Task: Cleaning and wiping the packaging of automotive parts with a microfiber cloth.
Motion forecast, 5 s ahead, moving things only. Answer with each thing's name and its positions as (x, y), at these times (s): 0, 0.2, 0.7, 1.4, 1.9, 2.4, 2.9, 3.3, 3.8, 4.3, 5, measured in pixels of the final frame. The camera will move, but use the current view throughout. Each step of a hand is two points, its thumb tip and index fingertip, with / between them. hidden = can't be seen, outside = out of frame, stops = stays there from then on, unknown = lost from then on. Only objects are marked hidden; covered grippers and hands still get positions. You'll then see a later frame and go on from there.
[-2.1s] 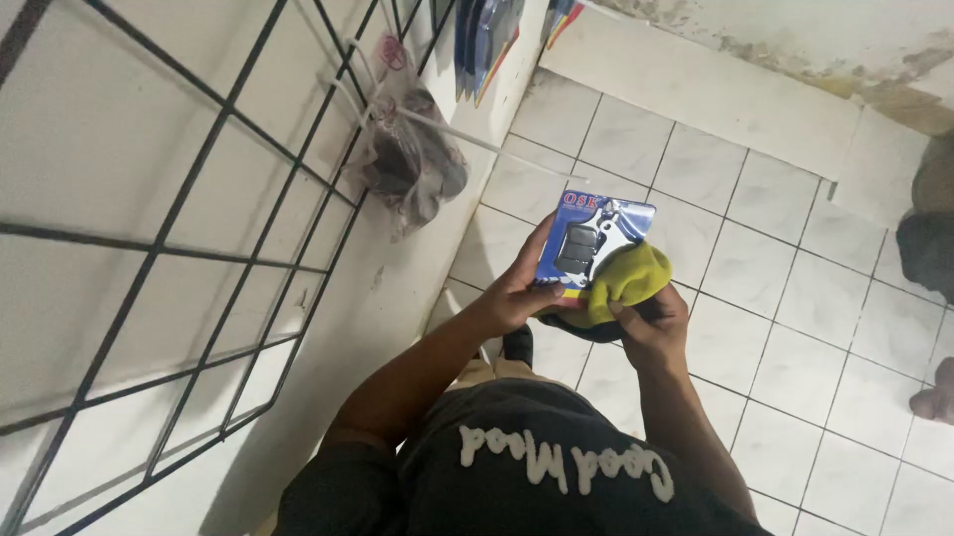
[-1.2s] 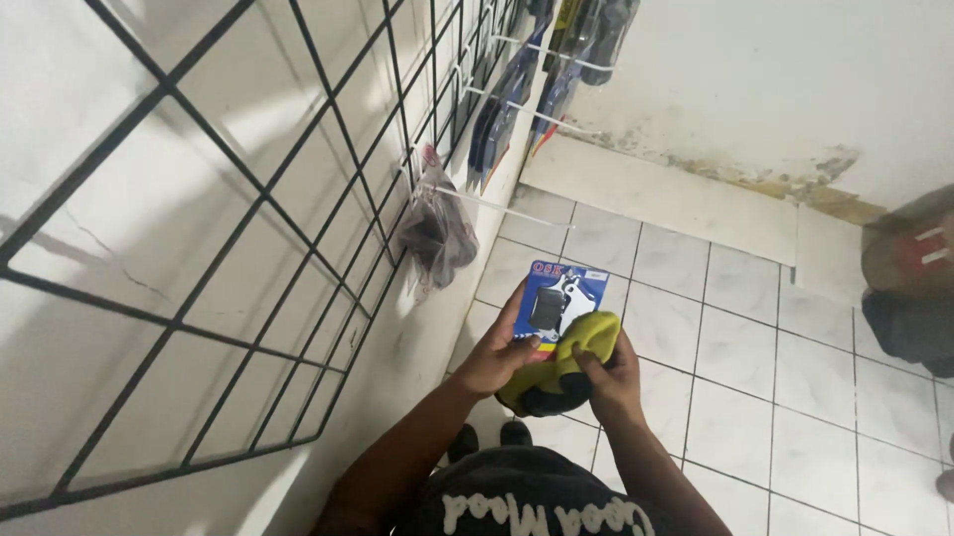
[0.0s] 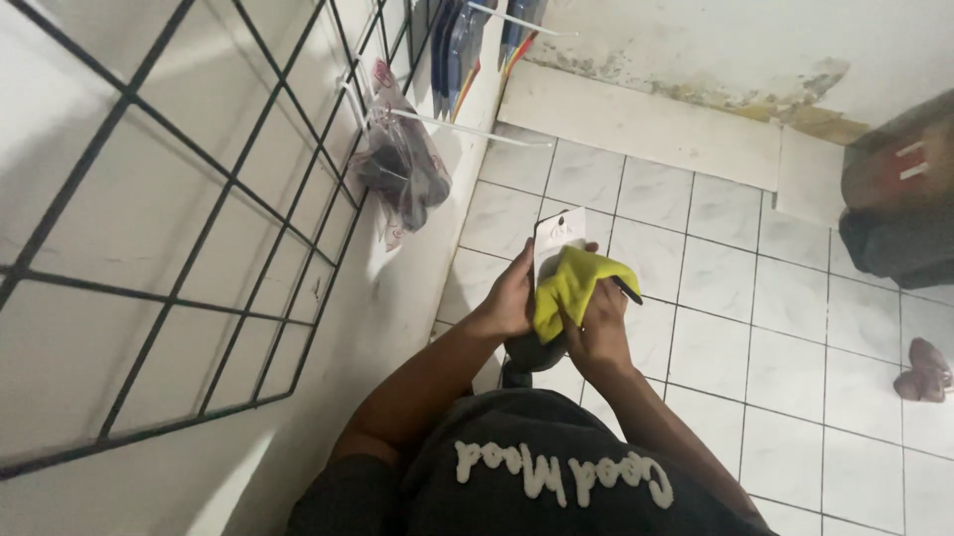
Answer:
blue and white OSK brake pad package: (559, 249) (568, 244) (589, 234) (586, 231) (585, 226) (585, 222) (578, 225) (573, 227) (566, 230) (547, 255) (551, 239)
yellow and gray microfiber cloth: (572, 289) (564, 292) (581, 269) (577, 268) (578, 256) (569, 260) (578, 255) (575, 253) (576, 267) (589, 265) (560, 277)
left hand: (529, 234)/(584, 241) (536, 215)/(574, 220) (536, 233)/(571, 240) (528, 235)/(565, 209) (526, 237)/(561, 208) (527, 250)/(560, 213) (525, 255)/(556, 216) (530, 249)/(556, 215) (523, 245)/(550, 212) (520, 249)/(550, 216) (508, 229)/(540, 212)
right hand: (558, 309)/(564, 291) (522, 331)/(540, 309) (551, 307)/(563, 280) (549, 312)/(552, 284) (553, 301)/(559, 273) (544, 305)/(545, 271) (551, 299)/(551, 271) (554, 298)/(558, 274) (562, 307)/(563, 284) (577, 304)/(572, 276) (551, 320)/(541, 310)

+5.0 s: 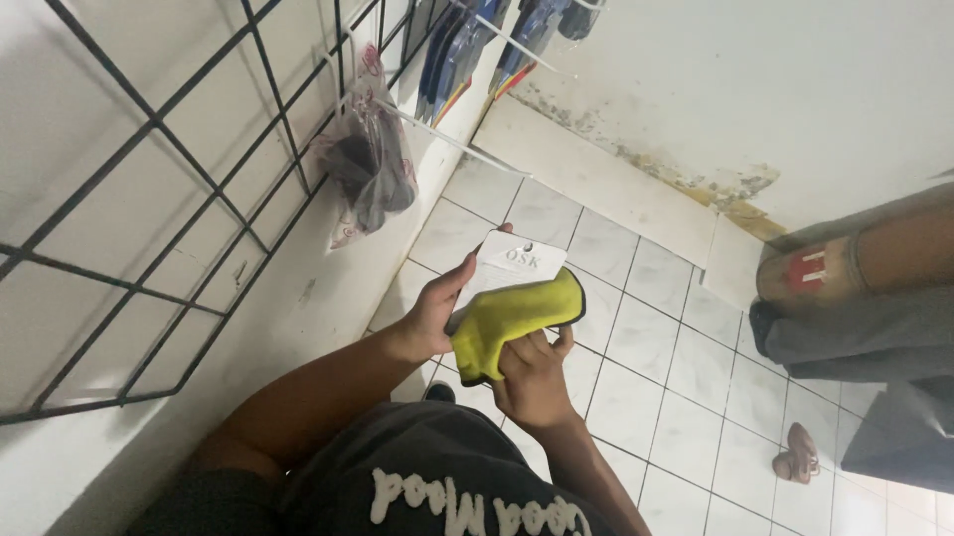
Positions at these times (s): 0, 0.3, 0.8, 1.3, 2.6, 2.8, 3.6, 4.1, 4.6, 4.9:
blue and white OSK brake pad package: (510, 277) (519, 275) (486, 275) (512, 255) (545, 278) (543, 278) (541, 278) (549, 267) (529, 274) (521, 275)
yellow and gray microfiber cloth: (511, 317) (530, 312) (533, 296) (529, 292) (550, 324) (546, 322) (547, 324) (549, 314) (555, 323) (559, 324)
left hand: (469, 259)/(503, 248) (478, 264)/(508, 269) (455, 251)/(507, 259) (466, 257)/(492, 270) (501, 272)/(533, 275) (490, 285)/(516, 286) (492, 276)/(525, 276) (501, 267)/(525, 292) (482, 267)/(516, 263) (473, 264)/(512, 260)
right hand: (494, 360)/(486, 347) (516, 356)/(521, 335) (504, 334)/(513, 324) (496, 343)/(499, 315) (518, 377)/(505, 360) (514, 376)/(504, 352) (520, 382)/(507, 357) (530, 372)/(519, 346) (540, 372)/(524, 363) (548, 367)/(535, 366)

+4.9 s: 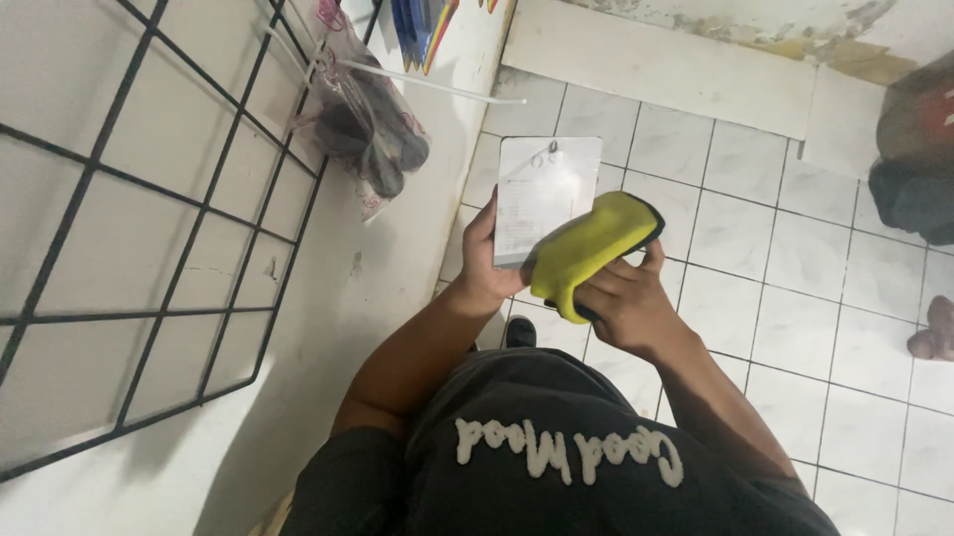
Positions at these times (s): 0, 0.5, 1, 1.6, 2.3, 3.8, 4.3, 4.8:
blue and white OSK brake pad package: (544, 201) (543, 205) (537, 221) (556, 195) hidden hidden hidden (535, 231)
yellow and gray microfiber cloth: (590, 247) (590, 250) (592, 236) (587, 228) (585, 224) (583, 220) (580, 221) (586, 242)
left hand: (491, 200)/(531, 187) (494, 203)/(538, 183) (506, 225)/(544, 215) (528, 235)/(560, 235) (541, 247)/(560, 255) (513, 219)/(571, 219) (536, 258)/(570, 232) (527, 263)/(549, 248)
right hand: (584, 296)/(571, 296) (589, 299)/(584, 276) (580, 279)/(583, 250) (559, 284)/(567, 254) (559, 247)/(578, 222) (551, 249)/(568, 221) (556, 229)/(581, 198) (587, 220)/(596, 219)

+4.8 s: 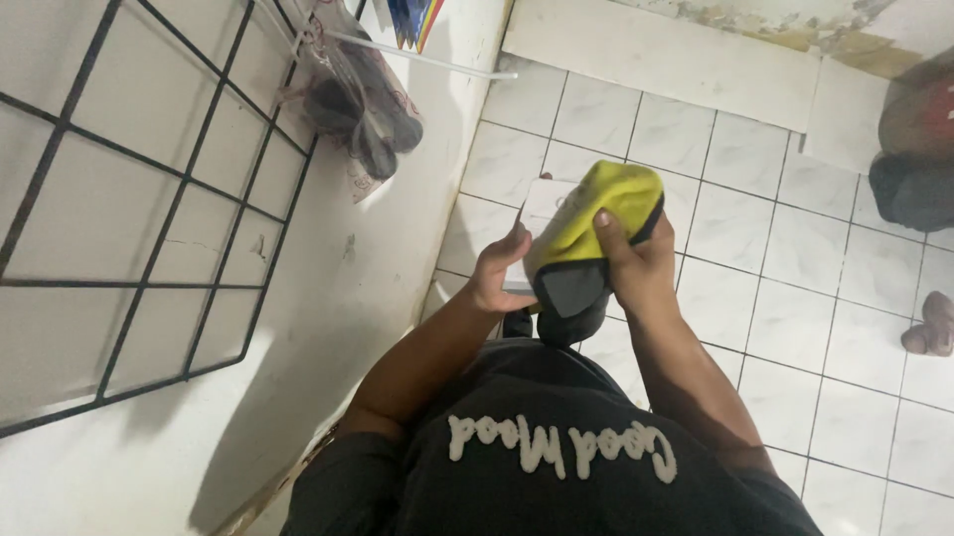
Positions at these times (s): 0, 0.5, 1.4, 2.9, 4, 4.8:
blue and white OSK brake pad package: (540, 223) (547, 244) (566, 222) (572, 216) (565, 195) (561, 192)
yellow and gray microfiber cloth: (590, 235) (610, 245) (614, 249) (606, 255) (592, 261) (595, 256)
left hand: (531, 255)/(553, 240) (555, 292)/(540, 251) (551, 243)/(556, 208) (555, 242)/(554, 201) (560, 214)/(548, 181) (553, 225)/(529, 181)
right hand: (592, 213)/(601, 212) (616, 215)/(630, 217) (636, 212)/(636, 208) (615, 227)/(630, 220) (548, 271)/(579, 245) (567, 254)/(594, 233)

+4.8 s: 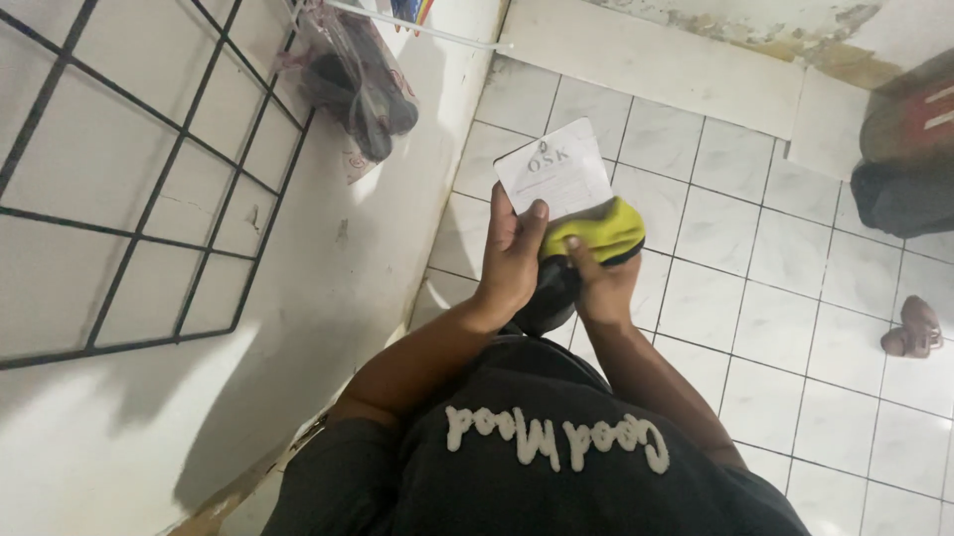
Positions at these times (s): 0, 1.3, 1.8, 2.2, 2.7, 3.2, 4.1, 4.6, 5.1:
blue and white OSK brake pad package: (558, 179) (547, 198) (551, 199) (544, 199) (555, 186) (545, 183) (527, 187) (548, 188) (558, 192)
yellow and gray microfiber cloth: (589, 244) (562, 248) (567, 239) (549, 257) (566, 242) (566, 237) (544, 245) (554, 248) (552, 251)
left hand: (548, 211)/(525, 168) (535, 167)/(569, 143) (536, 177)/(580, 159) (490, 163)/(569, 149) (512, 168)/(590, 152) (523, 148)/(584, 138) (507, 188)/(536, 190) (526, 193)/(551, 200) (519, 200)/(542, 205)
right hand: (562, 242)/(589, 221) (541, 281)/(550, 245) (534, 271)/(559, 222) (542, 281)/(531, 277) (529, 292)/(538, 273) (538, 287)/(547, 262) (530, 289)/(536, 269) (532, 279)/(539, 259) (533, 280)/(539, 256)

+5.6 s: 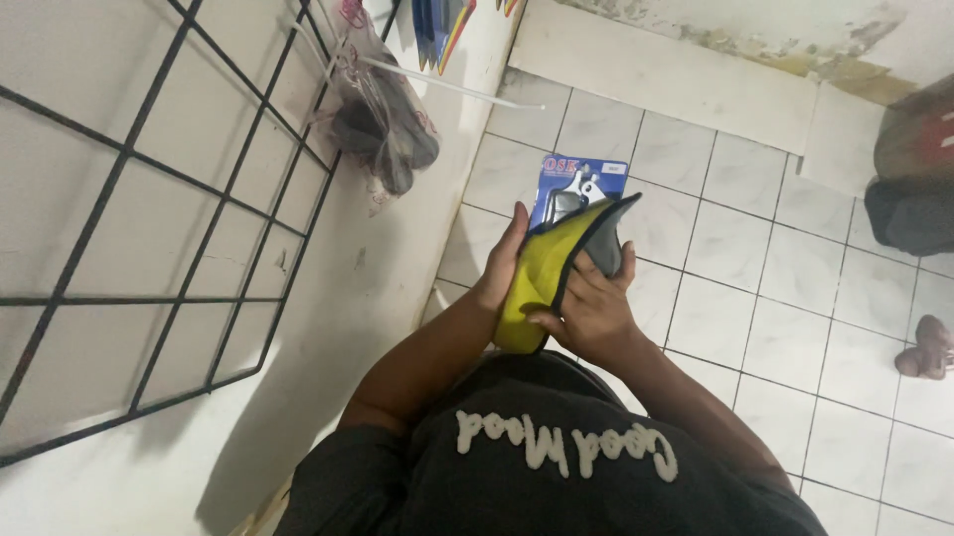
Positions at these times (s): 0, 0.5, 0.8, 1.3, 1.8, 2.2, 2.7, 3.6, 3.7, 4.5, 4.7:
blue and white OSK brake pad package: (575, 199) (579, 187) (570, 191) (569, 189) (564, 197) (560, 200) (540, 204) (505, 210) (497, 208) (527, 205) (527, 210)
yellow and gray microfiber cloth: (555, 268) (559, 257) (551, 260) (556, 254) (562, 257) (565, 258) (567, 250) (517, 270) (514, 276) (544, 254) (532, 274)
left hand: (519, 214)/(565, 220) (518, 227)/(571, 233) (512, 224)/(569, 232) (505, 226)/(567, 235) (510, 218)/(581, 227) (515, 234)/(574, 233) (505, 230)/(554, 217) (450, 206)/(487, 200) (441, 197)/(476, 199) (491, 215)/(532, 211) (476, 205)/(510, 201)
right hand: (526, 317)/(539, 272) (532, 292)/(552, 238) (518, 305)/(536, 258) (525, 287)/(539, 245) (546, 277)/(558, 244) (548, 278)/(560, 240) (544, 270)/(556, 236) (512, 284)/(520, 251) (503, 297)/(511, 271) (540, 262)/(552, 225) (522, 292)/(533, 263)

